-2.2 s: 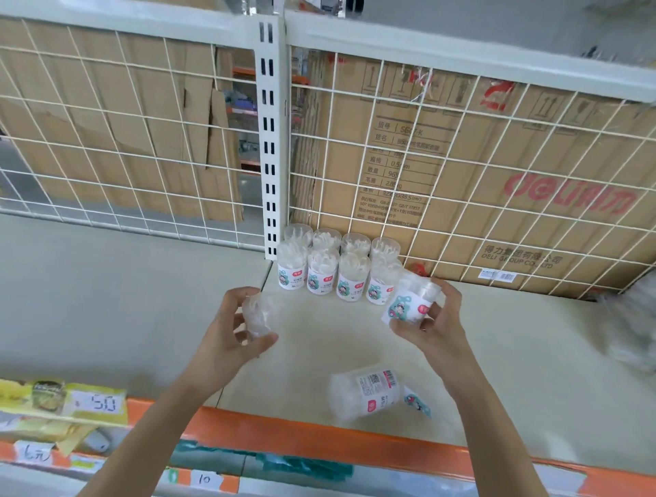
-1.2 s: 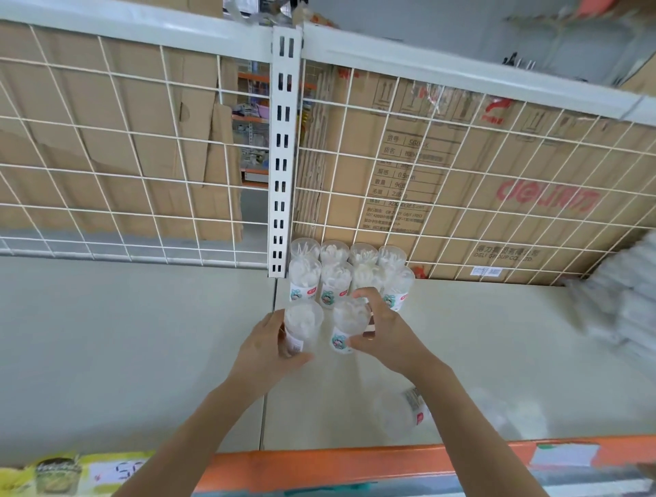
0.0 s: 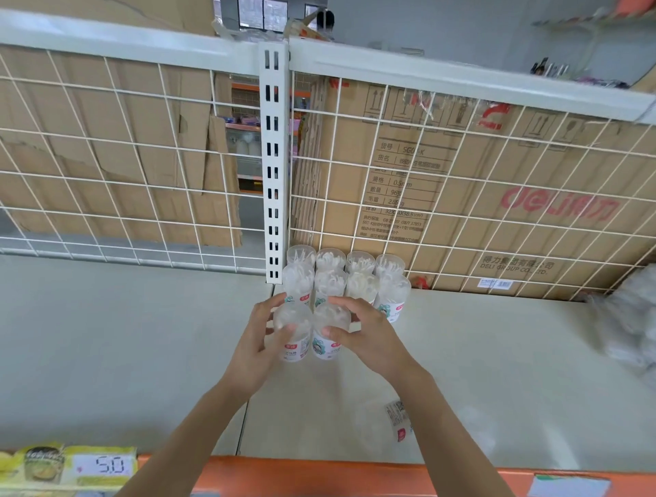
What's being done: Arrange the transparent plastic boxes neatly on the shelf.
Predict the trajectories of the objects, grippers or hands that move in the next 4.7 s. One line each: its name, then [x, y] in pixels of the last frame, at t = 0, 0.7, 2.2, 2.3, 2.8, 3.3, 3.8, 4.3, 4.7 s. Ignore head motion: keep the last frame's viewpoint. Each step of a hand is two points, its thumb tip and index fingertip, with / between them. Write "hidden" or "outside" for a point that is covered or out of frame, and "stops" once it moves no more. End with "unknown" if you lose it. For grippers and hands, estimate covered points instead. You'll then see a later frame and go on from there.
clear round floss-pick jar: [292, 330] [292, 328] [295, 313] stops
clear round floss-pick jar: [329, 330] [329, 329] [328, 316] stops
clear round floss-pick jar: [385, 424] [385, 424] [385, 424] [385, 424] [385, 424] [385, 424] [385, 424] [382, 405] [362, 385]
clear round floss-pick jar: [450, 430] [450, 430] [450, 430] [450, 430] [450, 430] [450, 430] [450, 430] [452, 431] [468, 420]
left hand: [296, 325]/[292, 295] [302, 346]/[288, 298] [302, 336]/[286, 306] [302, 335]/[287, 306] [301, 335]/[286, 306] [302, 335]/[287, 306] [275, 348]/[274, 332] [391, 435]/[387, 373] [370, 409]/[355, 372]
right hand: [320, 326]/[325, 296] [334, 317]/[330, 291] [327, 314]/[333, 284] [328, 313]/[333, 283] [327, 312]/[332, 283] [330, 311]/[336, 283] [428, 338]/[428, 322] [446, 445]/[457, 398] [462, 436]/[487, 409]

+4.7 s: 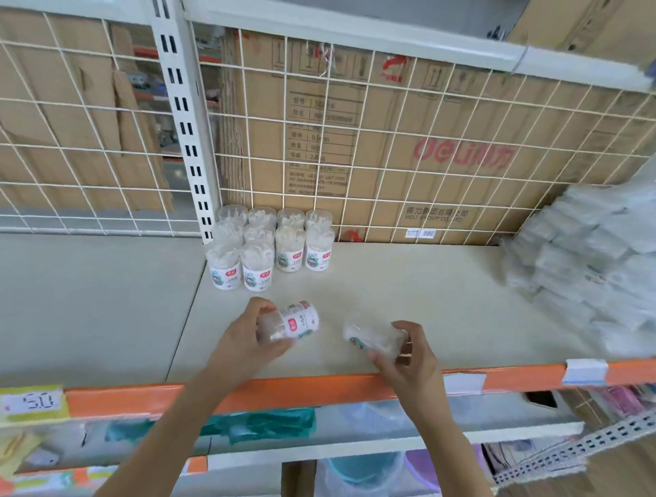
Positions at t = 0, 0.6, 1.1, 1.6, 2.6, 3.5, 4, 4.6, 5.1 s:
clear round floss-pick jar: [289, 323] [292, 317] [307, 289] [308, 290] [310, 284] [294, 270] stops
clear round floss-pick jar: [373, 337] [367, 310] [344, 291] [347, 294] [343, 291] [326, 273] stops
left hand: [292, 339]/[278, 310] [299, 317]/[291, 283] [316, 314]/[299, 263] [316, 314]/[303, 289] [321, 298]/[306, 255] [300, 266]/[313, 246] [296, 268]/[310, 248] [292, 270]/[307, 248] [292, 272]/[308, 245]
right hand: [367, 350]/[389, 327] [351, 322]/[352, 285] [329, 317]/[346, 268] [336, 320]/[346, 283] [336, 307]/[356, 264] [326, 269]/[327, 241] [323, 266]/[326, 238] stops

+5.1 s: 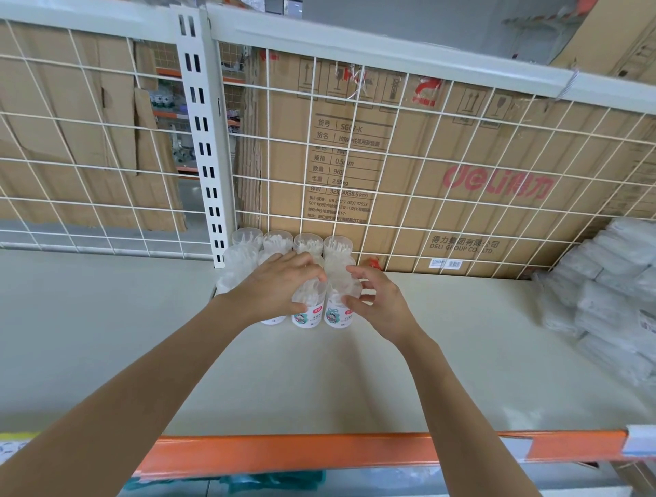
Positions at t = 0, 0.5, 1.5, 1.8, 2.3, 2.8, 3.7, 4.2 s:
left hand: [308, 305]/[327, 276] [303, 304]/[320, 266] [304, 288]/[298, 254] [245, 307]/[239, 272] [215, 388]/[202, 339] [323, 413]/[300, 354] [552, 336]/[539, 304] outside/[639, 244]
right hand: [342, 297]/[345, 269] [347, 302]/[354, 271] [339, 285]/[340, 259] [379, 310]/[382, 283] [461, 380]/[453, 338] [598, 466]/[572, 401] outside outside

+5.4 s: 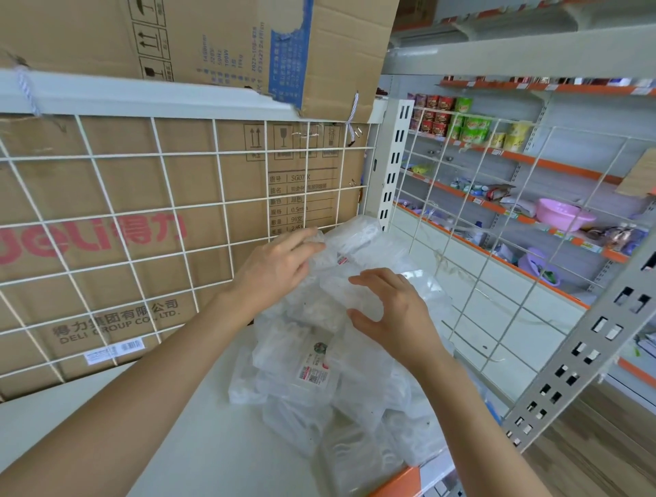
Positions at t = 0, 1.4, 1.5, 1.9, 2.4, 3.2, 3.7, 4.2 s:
flat clear plastic box: [316, 253] [162, 302] [112, 338] outside outside outside outside outside
flat clear plastic box: [351, 290] [306, 283] [278, 306] [153, 396] outside outside outside outside
left hand: [305, 260]/[320, 249] [154, 307]/[158, 275] [93, 345]/[101, 308] outside outside outside outside outside
right hand: [350, 309]/[352, 280] [320, 302]/[311, 278] [294, 318]/[278, 297] [183, 370]/[154, 385] outside/[87, 484] outside outside outside

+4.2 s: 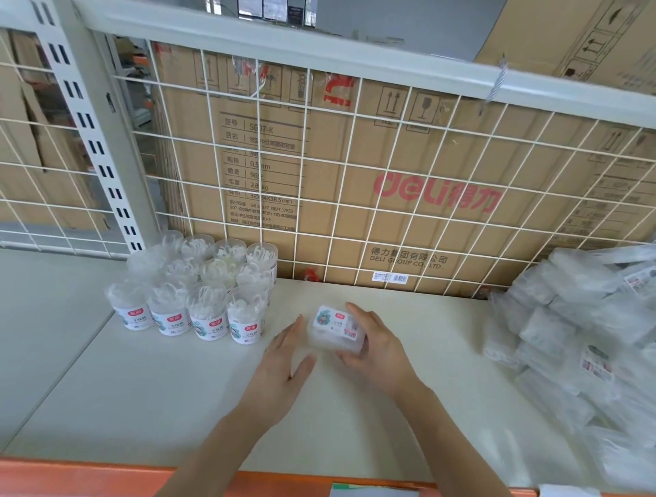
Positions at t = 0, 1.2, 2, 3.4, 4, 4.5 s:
flat clear plastic box: [332, 340] [317, 289] stops
flat clear plastic box: [337, 326] [319, 273] stops
flat clear plastic box: hidden [541, 330] [541, 330] [536, 322] [512, 318] [415, 329]
flat clear plastic box: hidden hidden hidden outside outside [557, 356]
left hand: [314, 349]/[305, 314] [302, 367]/[305, 350] [408, 360]/[422, 333] [556, 338]/[521, 304] [510, 316]/[515, 301] [422, 333]/[410, 308]
right hand: [338, 352]/[345, 302] [370, 326]/[383, 300] outside [641, 361]/outside outside [625, 355]/[586, 349]

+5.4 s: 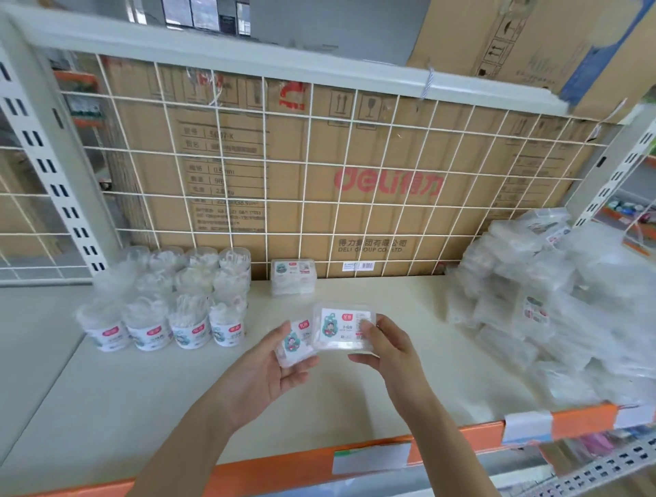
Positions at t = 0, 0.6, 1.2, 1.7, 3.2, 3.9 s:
flat clear plastic box: [297, 341] [313, 335] [309, 322] [295, 310] [276, 315] [276, 315]
flat clear plastic box: [344, 328] [314, 319] [307, 305] [293, 292] stops
left hand: [288, 324]/[312, 328] [311, 308]/[313, 308] [291, 348]/[283, 332] [282, 356]/[283, 343] [518, 337]/[501, 305] [544, 333]/[533, 304]
right hand: [356, 323]/[350, 325] [319, 332]/[328, 291] [307, 329]/[311, 287] [295, 315]/[298, 278] [608, 363]/[626, 336] [567, 323]/[568, 299]

